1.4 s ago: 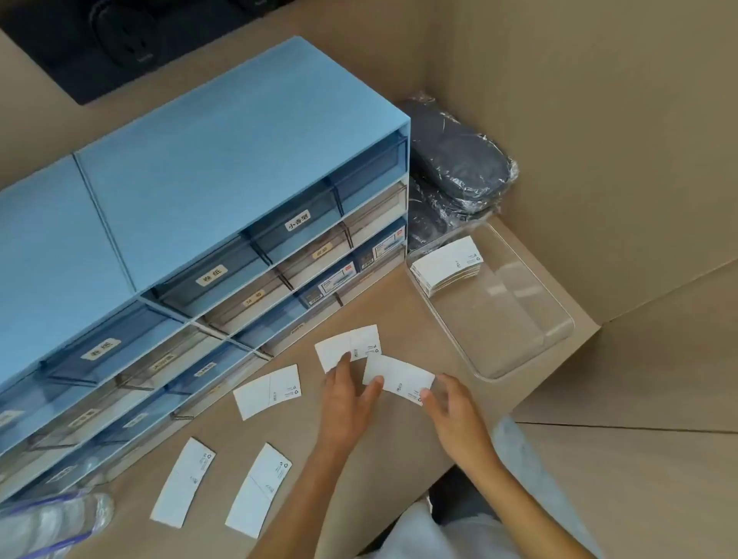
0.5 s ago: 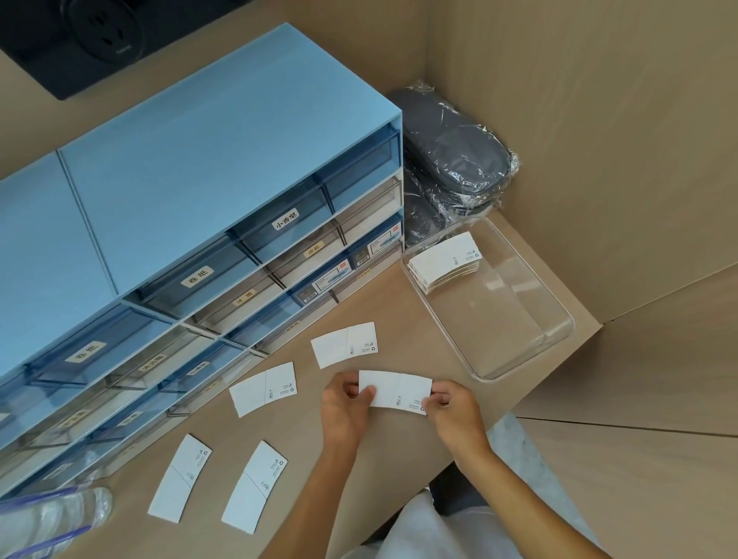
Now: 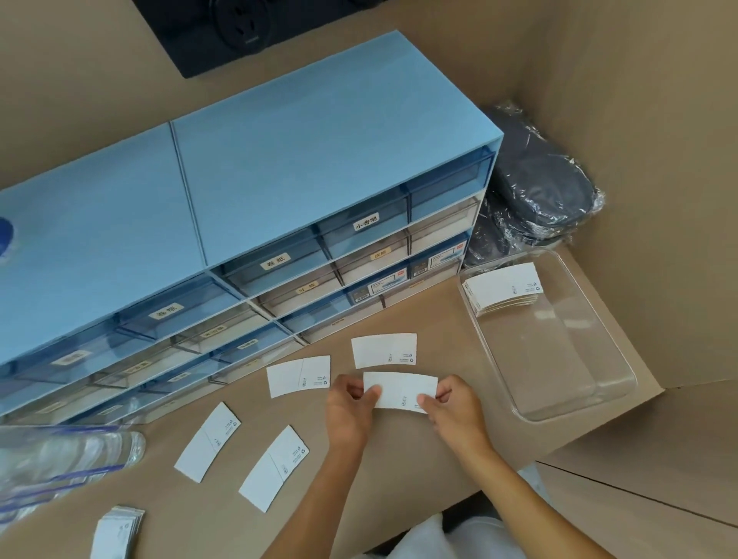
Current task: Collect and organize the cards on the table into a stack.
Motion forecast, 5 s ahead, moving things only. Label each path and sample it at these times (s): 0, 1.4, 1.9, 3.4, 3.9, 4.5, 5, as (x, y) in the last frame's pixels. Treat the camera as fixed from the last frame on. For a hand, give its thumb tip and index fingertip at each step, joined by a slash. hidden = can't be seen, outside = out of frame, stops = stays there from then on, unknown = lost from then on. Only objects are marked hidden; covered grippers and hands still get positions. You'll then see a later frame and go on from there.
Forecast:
white curved card: (400, 391) (379, 364) (333, 395) (299, 386) (267, 436) (266, 480) (272, 477)
white curved card: (384, 350) (384, 350) (332, 374) hidden hidden hidden hidden
left hand: (376, 385)/(367, 390) (357, 365)/(347, 363) (307, 393)/(299, 398) (273, 392)/(265, 391) (244, 455)/(240, 463) (251, 503)/(240, 522) (252, 501)/(254, 510)
right hand: (421, 400)/(433, 402) (405, 355)/(404, 365) (358, 390)/(363, 396) (321, 379)/(316, 378) (292, 412)/(287, 414) (302, 444)/(295, 448) (297, 448)/(297, 439)

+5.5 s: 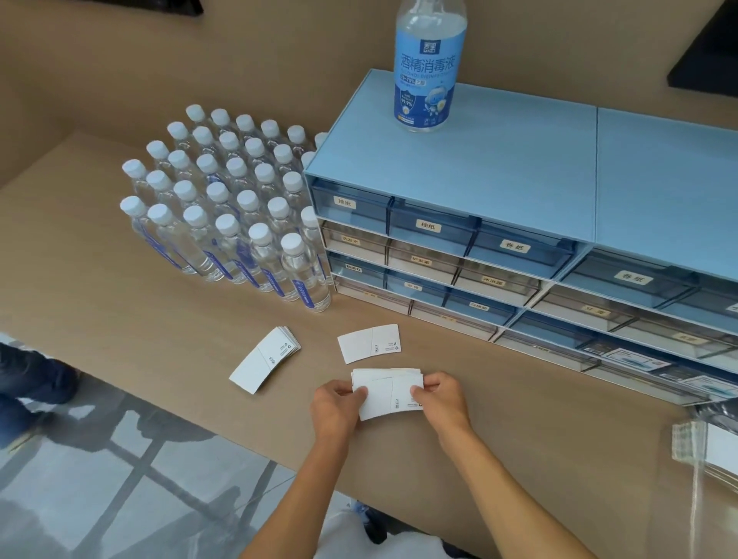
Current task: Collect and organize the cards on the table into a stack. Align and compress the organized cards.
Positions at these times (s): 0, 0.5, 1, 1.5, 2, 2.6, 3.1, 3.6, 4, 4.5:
white curved card: (387, 393) (369, 344) (366, 345) (381, 356) (465, 417) (496, 445) (489, 438) (496, 441) (491, 435) (483, 431)
left hand: (364, 388)/(360, 391) (348, 344)/(346, 346) (347, 347)/(345, 352) (359, 353)/(352, 354) (439, 409)/(433, 405) (468, 441)/(465, 423) (484, 432)/(480, 413) (467, 411)/(488, 425) (462, 410)/(481, 428) (473, 419)/(480, 423)
right hand: (414, 391)/(417, 387) (392, 341)/(390, 343) (394, 339)/(394, 335) (403, 353)/(403, 352) (497, 428)/(495, 422) (517, 471)/(524, 450) (523, 443)/(518, 434) (533, 445)/(515, 431) (529, 437)/(507, 432) (524, 431)/(503, 427)

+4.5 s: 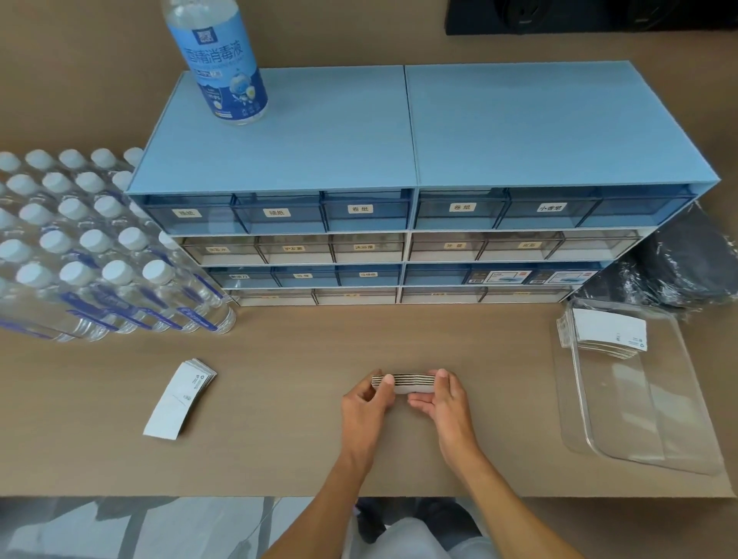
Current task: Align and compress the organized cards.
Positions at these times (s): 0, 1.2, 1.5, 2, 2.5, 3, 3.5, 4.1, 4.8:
white curved card: (405, 385) (168, 406) (166, 402) (173, 400) (238, 376) (402, 373) (423, 382) stops
left hand: (391, 377)/(399, 378) (149, 426)/(144, 437) (145, 420)/(143, 432) (154, 411)/(140, 428) (226, 390)/(221, 381) (387, 383)/(378, 362) (406, 394)/(402, 366) (412, 391)/(399, 361) (389, 362)/(404, 364)
right hand: (440, 370)/(423, 374) (183, 383)/(189, 383) (180, 381)/(199, 380) (184, 380)/(196, 364) (252, 364)/(250, 354) (425, 382)/(424, 356) (439, 384)/(447, 357) (450, 368)/(437, 365) (448, 368)/(432, 365)

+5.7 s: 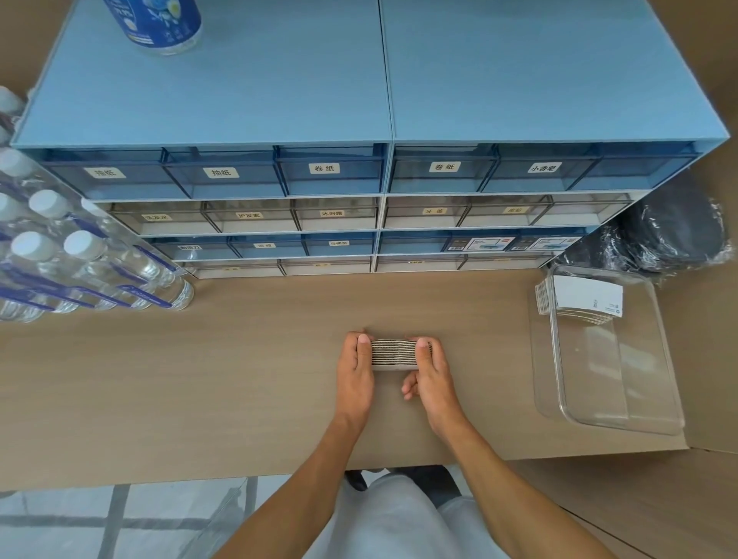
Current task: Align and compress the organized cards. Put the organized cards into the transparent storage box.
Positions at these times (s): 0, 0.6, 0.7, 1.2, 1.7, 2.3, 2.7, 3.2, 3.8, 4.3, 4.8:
white curved card: (394, 358) (390, 358) (391, 358) (388, 360) (402, 350) (579, 340) (621, 338) (587, 329) (582, 328) (580, 331) (597, 333)
left hand: (362, 335)/(376, 346) (387, 350)/(376, 343) (397, 362)/(376, 341) (389, 373)/(373, 349) (401, 350)/(400, 341) (570, 348)/(561, 345) (628, 344)/(619, 345) (590, 329)/(597, 341) (581, 323)/(586, 344) (584, 323)/(586, 352) (603, 337)/(609, 366)
right hand: (418, 338)/(405, 345) (418, 339)/(407, 346) (418, 339)/(406, 346) (422, 337)/(407, 345) (420, 350)/(415, 343) (601, 346)/(594, 336) (639, 344)/(614, 340) (591, 334)/(572, 344) (582, 334)/(564, 343) (581, 333)/(564, 350) (613, 342)/(584, 357)

